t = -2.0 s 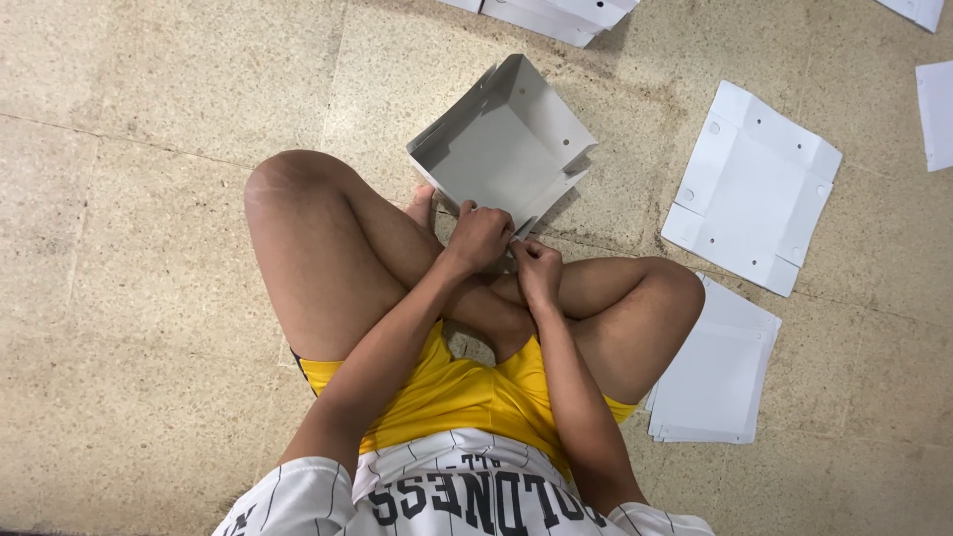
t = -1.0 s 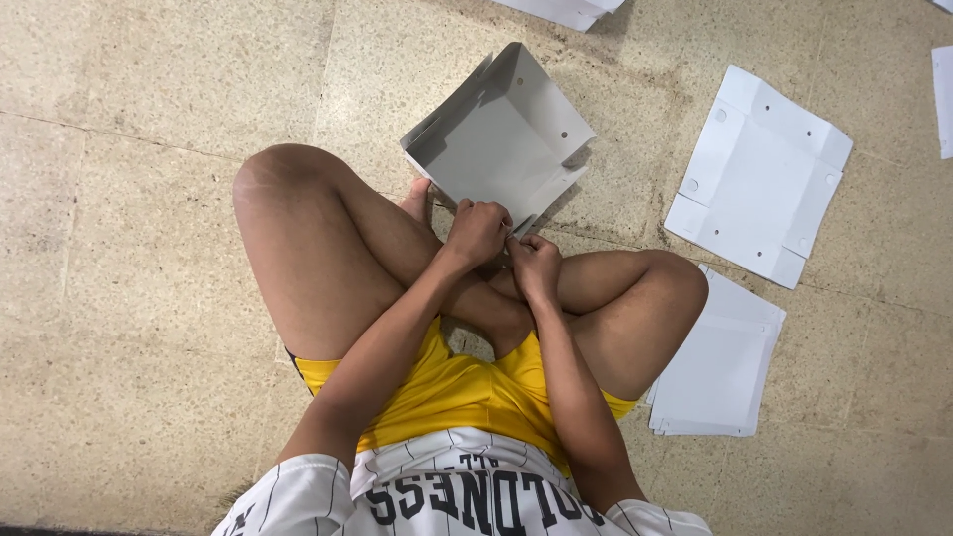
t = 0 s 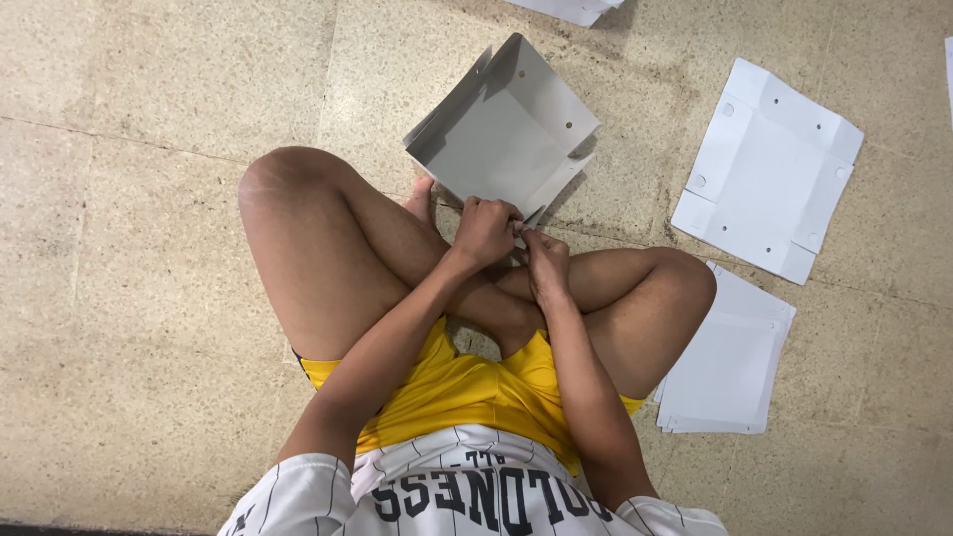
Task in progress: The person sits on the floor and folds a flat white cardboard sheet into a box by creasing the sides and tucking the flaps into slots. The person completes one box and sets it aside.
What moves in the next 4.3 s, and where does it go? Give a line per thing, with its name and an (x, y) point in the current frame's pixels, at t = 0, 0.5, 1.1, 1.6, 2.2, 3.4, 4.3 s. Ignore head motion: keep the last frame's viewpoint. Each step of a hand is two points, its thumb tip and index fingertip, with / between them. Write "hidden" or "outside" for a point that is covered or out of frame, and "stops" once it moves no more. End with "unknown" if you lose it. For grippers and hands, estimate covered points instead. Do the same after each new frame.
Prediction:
partly folded white cardboard box: (502, 132) (502, 131) (501, 132) (505, 131) (511, 149) (522, 192) (522, 192)
left hand: (520, 220)/(517, 225) (511, 224)/(511, 229) (508, 228)/(516, 217) (515, 225)/(514, 218) (505, 226)/(510, 216) (503, 277)/(501, 272) (502, 275)/(501, 268)
right hand: (515, 222)/(511, 238) (518, 231)/(514, 240) (515, 234)/(511, 238) (510, 229)/(508, 232) (517, 248)/(511, 235) (514, 276)/(506, 266) (512, 275)/(505, 267)

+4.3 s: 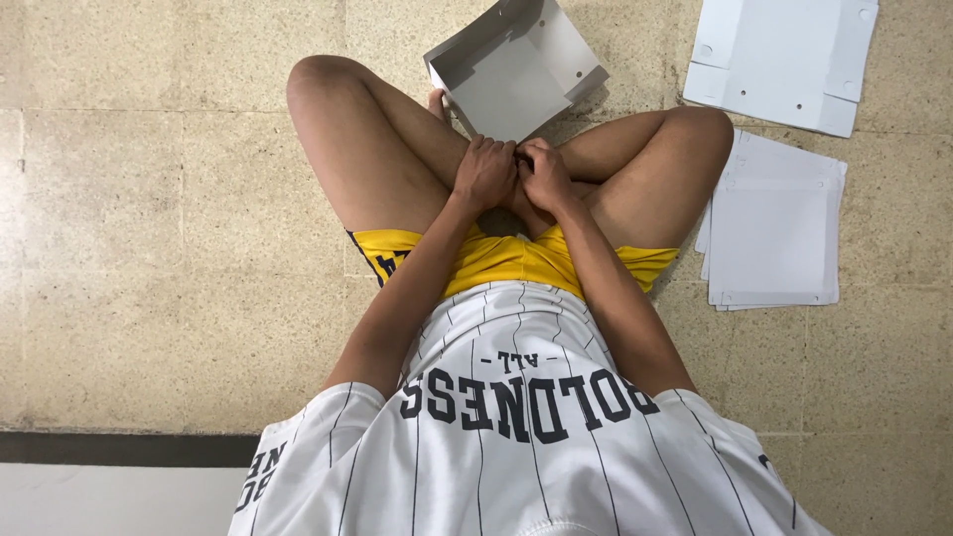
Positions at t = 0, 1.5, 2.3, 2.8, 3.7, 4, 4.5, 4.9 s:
partly folded white cardboard box: (514, 74) (512, 34) (503, 51) (491, 62) (484, 56) (491, 66) (481, 56) (477, 53)
left hand: (513, 163)/(511, 156) (467, 127)/(476, 122) (512, 118)/(523, 100) (509, 139)/(522, 121) (516, 136)/(526, 118) (521, 135)/(528, 119) (525, 116)/(532, 103) (529, 101)/(537, 93)
right hand: (520, 158)/(514, 154) (592, 86)/(602, 60) (554, 112)/(562, 87) (539, 117)/(552, 96) (543, 109)/(549, 82) (546, 103)/(566, 82) (542, 84)/(556, 89) (546, 90)/(549, 99)

